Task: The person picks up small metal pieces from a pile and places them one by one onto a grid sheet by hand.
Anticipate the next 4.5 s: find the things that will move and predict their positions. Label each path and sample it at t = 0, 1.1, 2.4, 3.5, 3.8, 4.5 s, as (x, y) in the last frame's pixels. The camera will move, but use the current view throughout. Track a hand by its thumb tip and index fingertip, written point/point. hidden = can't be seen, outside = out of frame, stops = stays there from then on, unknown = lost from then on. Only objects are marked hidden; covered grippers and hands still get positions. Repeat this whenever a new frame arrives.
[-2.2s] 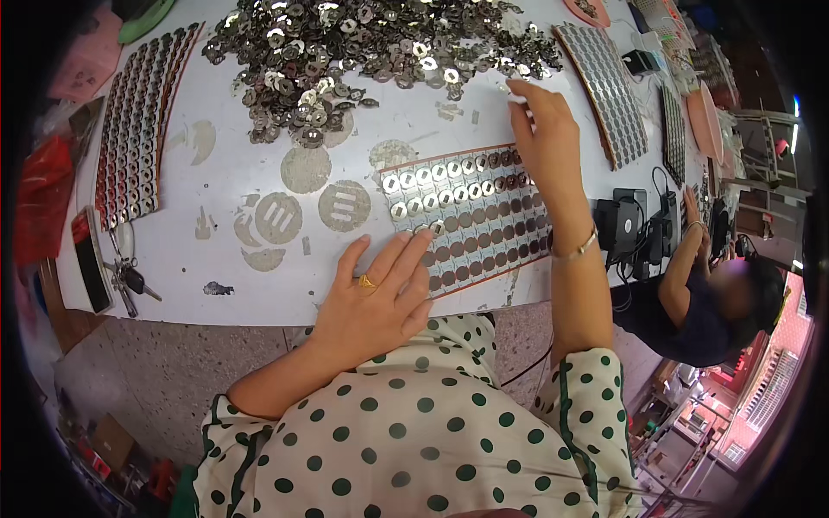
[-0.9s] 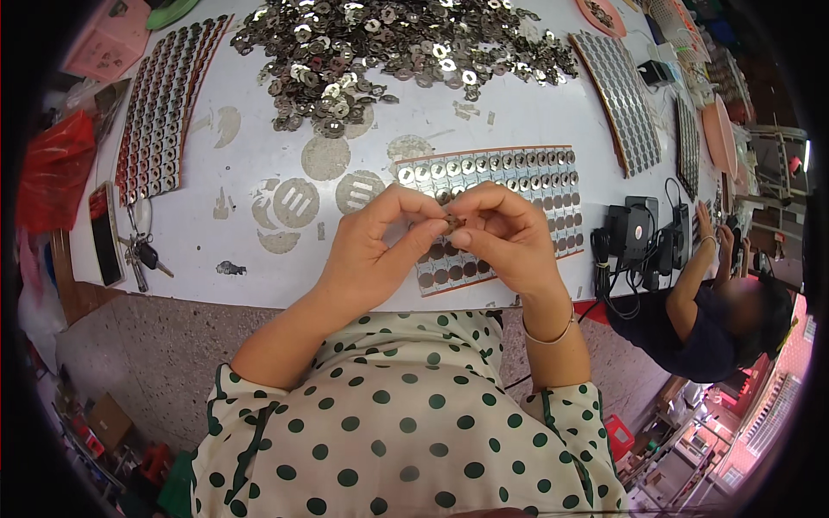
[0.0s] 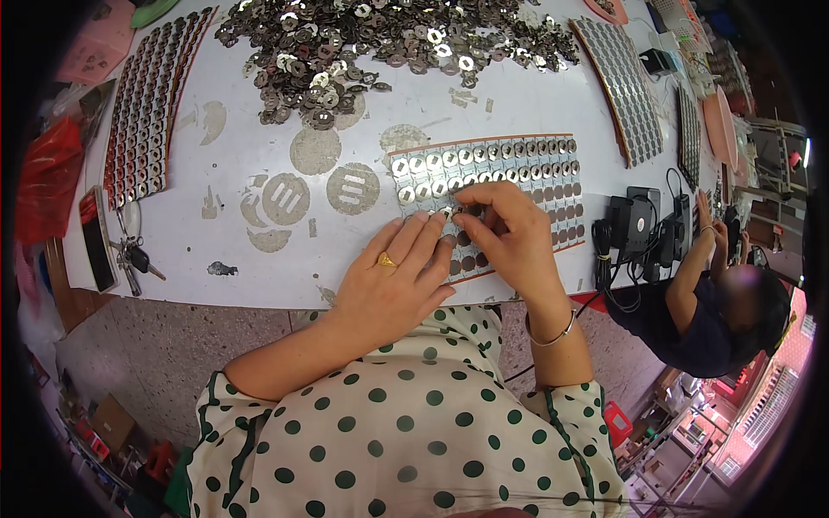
small metal piece: hidden (492, 102) (462, 210) stops
small metal piece: hidden hidden hidden (442, 89) (444, 99) (473, 187)
left hand: (444, 292)/(442, 247) (433, 286)/(436, 254) (441, 285)/(431, 265) (441, 286)/(443, 255) stops
right hand: (461, 224)/(460, 198) (499, 95)/(489, 86) (467, 219)/(471, 205) (459, 101)/(443, 84) (453, 104)/(448, 88) (491, 205)/(479, 193)

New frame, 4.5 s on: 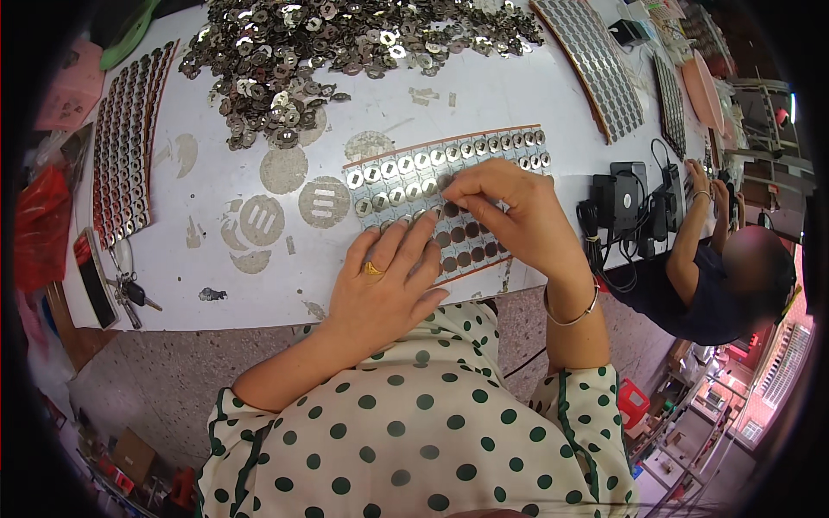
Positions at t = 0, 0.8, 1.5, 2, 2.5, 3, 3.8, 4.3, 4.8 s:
small metal piece: (444, 185) (453, 210) stops
small metal piece: hidden hidden (427, 62) (419, 97) (460, 139) (462, 207) (467, 210) (458, 208) (450, 207)
small metal piece: hidden hidden hidden hidden (428, 116) (428, 116) (428, 116) (438, 113) (448, 109)
right hand: (466, 201)/(452, 191) (459, 220)/(465, 206) (429, 78)/(426, 51) (436, 96)/(419, 78) (470, 134)/(462, 122) (466, 215)/(465, 202) (467, 223)/(475, 212) (428, 115)/(430, 101) (461, 123)/(453, 106)

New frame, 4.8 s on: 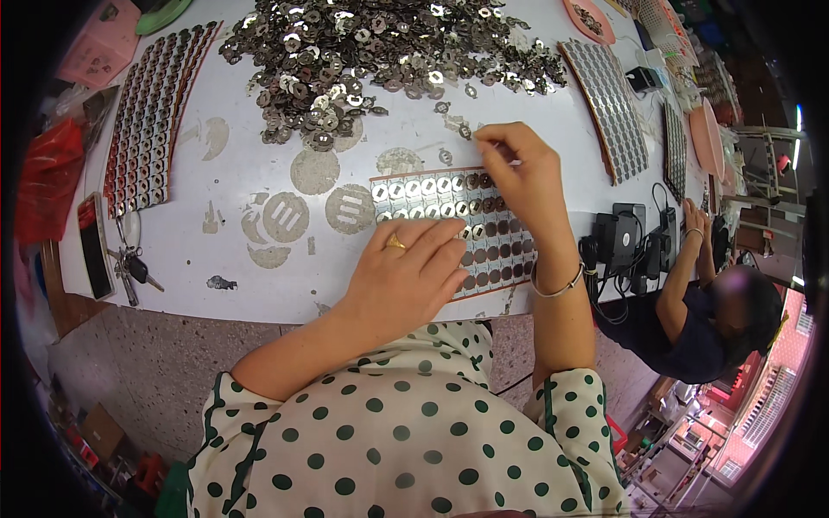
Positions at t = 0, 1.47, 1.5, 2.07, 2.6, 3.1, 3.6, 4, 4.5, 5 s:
small metal piece: (474, 137) (417, 186) (417, 185) (508, 219) (490, 229) (483, 228) (488, 223) stops
small metal piece: hidden (462, 130) (462, 130) (462, 130) (462, 130) (462, 130) (456, 121) (456, 208) (500, 225) (498, 224)
left hand: (455, 277)/(457, 251) (411, 199)/(409, 173) (413, 200)/(412, 175) (456, 267)/(462, 246) (462, 303)/(465, 261) (463, 300)/(464, 262) (459, 298)/(461, 263) (446, 233)/(448, 219) (470, 279)/(481, 252) (470, 298)/(475, 259)
right hand: (485, 152)/(480, 135) (433, 180)/(419, 149) (433, 195)/(417, 162) (515, 217)/(506, 201) (487, 235)/(488, 223) (492, 241)/(496, 229) (473, 144)/(462, 114) (468, 230)/(460, 189) (508, 231)/(507, 222) (497, 233)/(503, 222)

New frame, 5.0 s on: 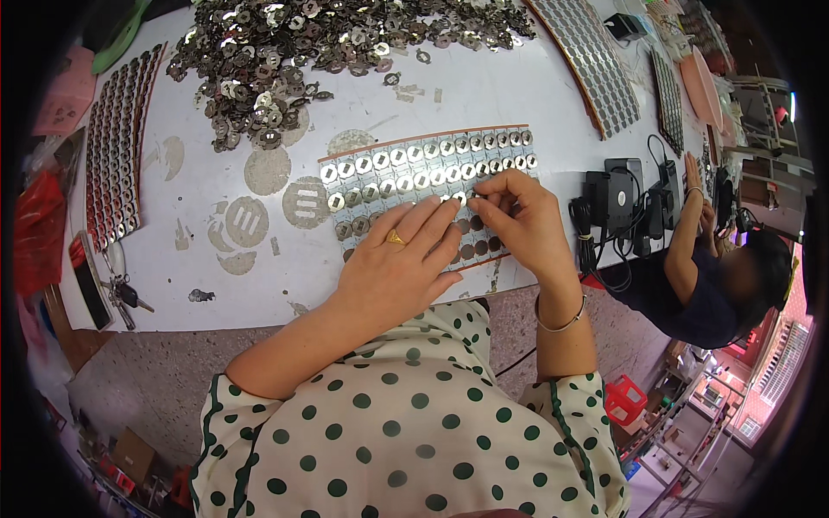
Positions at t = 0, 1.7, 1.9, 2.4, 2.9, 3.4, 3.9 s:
grid sheet with orange edges: (434, 206) (418, 206) stops
small metal piece: (391, 79) (481, 184) (472, 195) stops
small metal piece: (422, 56) (422, 56) (422, 56) (422, 56) (422, 56) (443, 72) (500, 177)
left hand: (453, 277)/(453, 235) (439, 273)/(437, 235) stops
right hand: (475, 204)/(480, 192) (487, 181)/(486, 172) (473, 195)/(475, 189) (474, 199)/(480, 186) (472, 145)/(470, 130) (459, 76)/(444, 66) (516, 164)/(506, 160)

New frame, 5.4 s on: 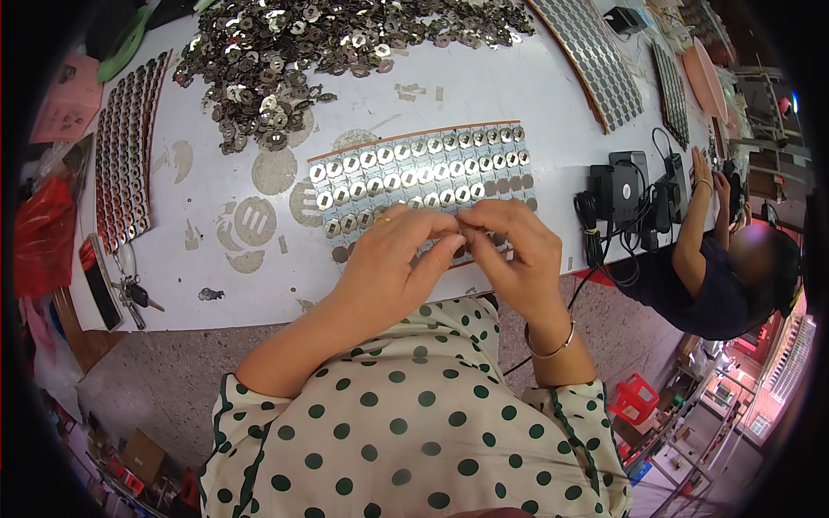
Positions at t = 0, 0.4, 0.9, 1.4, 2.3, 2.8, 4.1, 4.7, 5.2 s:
grid sheet with orange edges: (422, 203) (422, 203) (422, 203) (422, 203) (412, 227) (406, 219) stops
small metal piece: (461, 227) (481, 208) (477, 191) (486, 190) hidden hidden hidden hidden hidden
small metal piece: hidden hidden hidden hidden (449, 71) (409, 91) (470, 199) stops
left hand: (453, 247)/(451, 230) (460, 252)/(468, 219) (457, 272)/(459, 229) (459, 269)/(462, 228) (453, 294)/(451, 252) (452, 282)/(448, 239) stops
right hand: (471, 229)/(467, 215) (492, 220)/(487, 203) (489, 196)/(486, 188) (493, 199)/(498, 185) (461, 77)/(449, 61) (419, 107)/(417, 97) (482, 204)/(482, 191) (476, 223)/(486, 208) (490, 202)/(489, 193)

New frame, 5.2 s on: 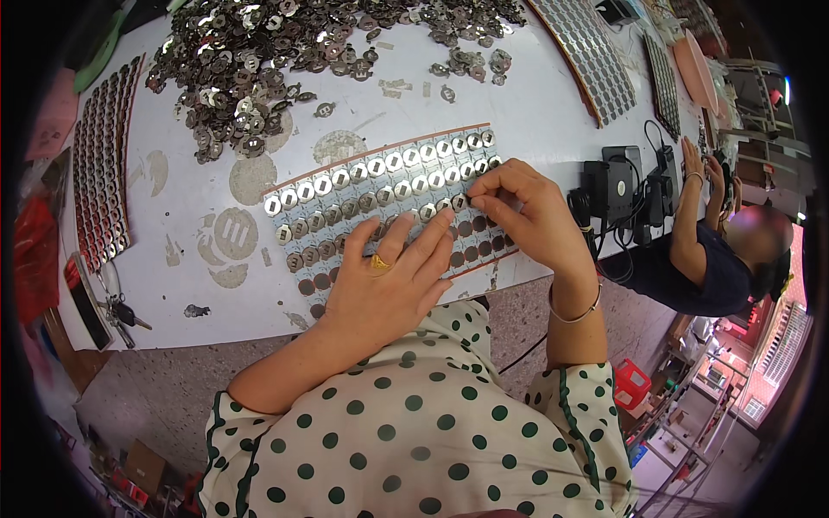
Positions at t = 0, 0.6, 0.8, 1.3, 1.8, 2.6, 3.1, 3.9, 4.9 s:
small metal piece: (461, 202) (459, 203) (460, 217) (458, 224) (473, 197) (472, 195) (467, 196) hidden hidden
small metal piece: (447, 93) (447, 93) (447, 93) (447, 93) (447, 93) (447, 93) (447, 93) (438, 196) (486, 186)
right hand: (481, 202)/(480, 193) (464, 222)/(477, 205) (467, 227)/(480, 211) (468, 232)/(476, 213) (477, 206)/(478, 190) (476, 202)/(478, 186) (482, 197)/(485, 185) (453, 196)/(439, 165) (489, 185)/(488, 176)

